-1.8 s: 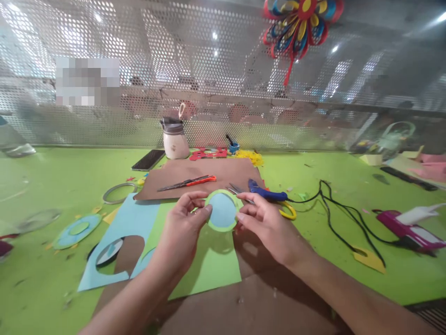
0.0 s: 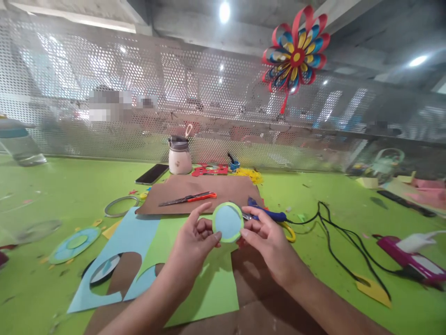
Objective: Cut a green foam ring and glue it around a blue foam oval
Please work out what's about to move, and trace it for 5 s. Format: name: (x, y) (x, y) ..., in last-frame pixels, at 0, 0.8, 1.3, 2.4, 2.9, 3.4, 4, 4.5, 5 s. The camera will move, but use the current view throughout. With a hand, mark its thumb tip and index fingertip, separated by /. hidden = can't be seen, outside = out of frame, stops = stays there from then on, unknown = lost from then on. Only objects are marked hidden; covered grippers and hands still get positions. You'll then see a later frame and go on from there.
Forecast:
blue foam oval with green foam ring: (228, 222) (232, 227) (224, 242) (233, 237) (230, 238) (228, 240) (217, 230) (222, 230) (223, 234)
blue hot glue gun: (268, 213) (268, 213) (268, 213) (268, 213) (268, 213) (258, 213) (289, 195) (279, 230) hidden
left hand: (225, 231)/(212, 205) (231, 234)/(221, 211) (223, 223)/(222, 223) (228, 230)/(221, 230) (225, 225)/(220, 227) (224, 225)/(219, 228) (216, 217)/(208, 219) (221, 221)/(214, 224) (222, 223)/(216, 226)
right hand: (241, 228)/(243, 212) (239, 230)/(241, 214) (231, 242)/(233, 222) (266, 210)/(263, 199) (281, 192)/(275, 195) (258, 215)/(257, 207) (290, 208)/(276, 202) (286, 248)/(275, 219) unknown

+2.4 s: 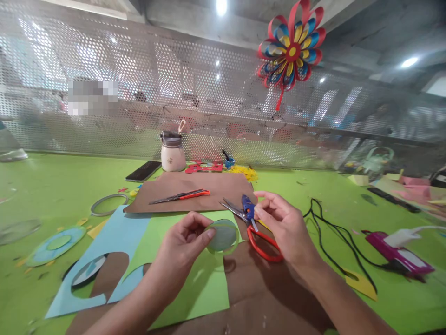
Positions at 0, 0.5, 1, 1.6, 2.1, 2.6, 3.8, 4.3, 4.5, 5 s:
blue foam oval with green foam ring: (223, 236) (220, 237) (217, 239) (206, 230) (212, 229) (212, 233) (210, 255) (202, 259) (202, 260) (198, 268)
blue hot glue gun: (249, 210) (249, 210) (251, 211) (275, 193) (264, 226) hidden (260, 230) (263, 234) (263, 234) (266, 236)
left hand: (218, 229)/(211, 229) (215, 224)/(210, 226) (213, 225)/(209, 227) (205, 216)/(198, 218) (210, 220)/(204, 223) (212, 222)/(206, 225) (213, 230)/(210, 230) (214, 230)/(210, 231) (215, 231)/(210, 231) (216, 239)/(214, 238)
right hand: (258, 208)/(255, 197) (274, 189)/(267, 192) (252, 212)/(250, 205) (282, 206)/(269, 200) (277, 246)/(267, 217) unknown

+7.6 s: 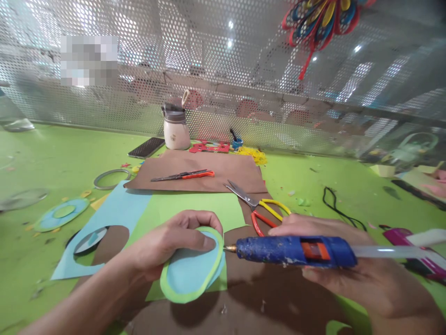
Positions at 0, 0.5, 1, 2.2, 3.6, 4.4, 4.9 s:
blue foam oval with green foam ring: (192, 266) (193, 269) (191, 269) (191, 266) (197, 254) (196, 252) (197, 249)
left hand: (217, 244)/(220, 239) (218, 247)/(222, 241) (215, 251)/(222, 242) (214, 245)/(220, 237) (216, 230)/(218, 223) (216, 227)/(216, 221) (215, 226)/(216, 220)
right hand: (300, 275)/(279, 240) (295, 271)/(276, 238) (301, 279)/(281, 248) (302, 281)/(282, 249) (299, 276)/(279, 245) (299, 272)/(282, 241) (296, 272)/(278, 243)

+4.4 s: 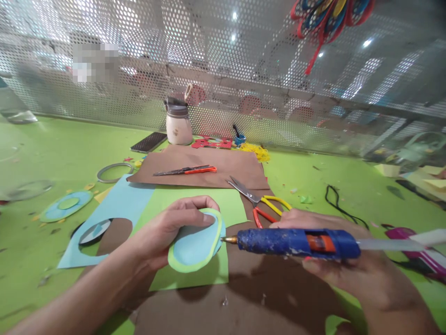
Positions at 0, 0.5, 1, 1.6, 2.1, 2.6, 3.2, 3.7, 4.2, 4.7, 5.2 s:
blue foam oval with green foam ring: (197, 242) (197, 239) (200, 232) (194, 216) (204, 224) (212, 230) (213, 230) (214, 233) (209, 225) (208, 224) (216, 230)
blue hot glue gun: (297, 243) (294, 244) (273, 192) (255, 210) (270, 207) stops
left hand: (216, 219)/(217, 213) (215, 217)/(216, 212) (212, 207)/(208, 207) (200, 194)/(199, 198) (210, 202)/(207, 202) (222, 211)/(217, 208) (220, 210)/(218, 210) (219, 207)/(217, 216) (204, 199)/(206, 207) (202, 197)/(203, 204) (213, 201)/(212, 212)
right hand: (298, 263)/(282, 232) (294, 264)/(278, 234) (272, 201)/(267, 184) (265, 215)/(254, 188) (222, 221)/(225, 178) (231, 212)/(227, 181) (227, 210)/(224, 186) (228, 210)/(223, 190) (235, 207)/(230, 194) (210, 223)/(211, 222) (216, 221)/(216, 228)

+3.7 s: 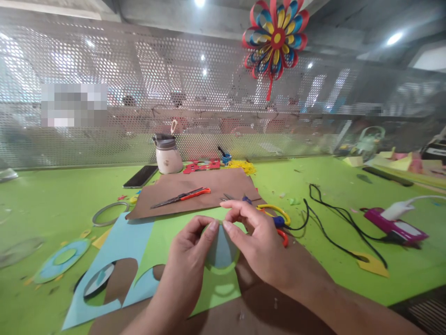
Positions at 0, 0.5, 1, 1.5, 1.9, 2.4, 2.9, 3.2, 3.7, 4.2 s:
blue foam oval with green foam ring: (221, 247) (215, 241) (214, 240) (222, 243) (224, 246) (225, 250) (224, 250) (225, 245) (225, 240) (224, 240)
left hand: (221, 223)/(221, 232) (207, 219)/(210, 226) (206, 217)/(207, 223) (215, 219)/(216, 229) (215, 220)/(216, 231) (218, 222)/(218, 234) (215, 220)/(220, 229) (217, 223)/(218, 231) stops
right hand: (229, 224)/(222, 208) (234, 220)/(228, 210) (216, 239)/(217, 238) (221, 235)/(222, 242) (225, 239)/(218, 239) (224, 242)/(226, 253) (225, 243)/(226, 251) (225, 238)/(226, 245) (231, 227)/(224, 230) (235, 226)/(234, 228)

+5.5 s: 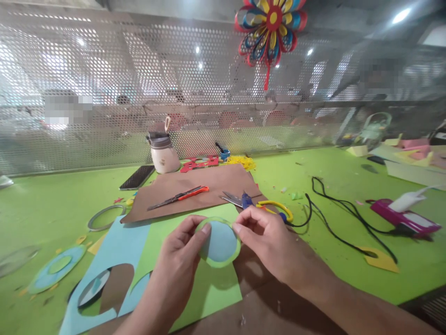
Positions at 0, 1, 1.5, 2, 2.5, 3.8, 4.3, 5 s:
blue foam oval with green foam ring: (219, 242) (219, 234) (222, 237) (215, 248) (206, 257) (220, 267) (219, 267) (212, 254)
blue hot glue gun: (252, 205) (252, 205) (252, 205) (252, 205) (252, 214) (249, 220) stops
left hand: (212, 222)/(214, 225) (216, 226)/(212, 222) (216, 226)/(215, 224) (213, 227)/(212, 227) (208, 233)/(208, 234) (226, 242)/(226, 238) (225, 241)/(226, 238) (217, 231)/(219, 225)
right hand: (236, 225)/(236, 233) (237, 244)/(228, 247) (231, 250)/(219, 246) (260, 208)/(260, 222) (258, 220)/(250, 208) (231, 240)/(232, 251) (233, 232)/(235, 248) (231, 253)/(227, 230)

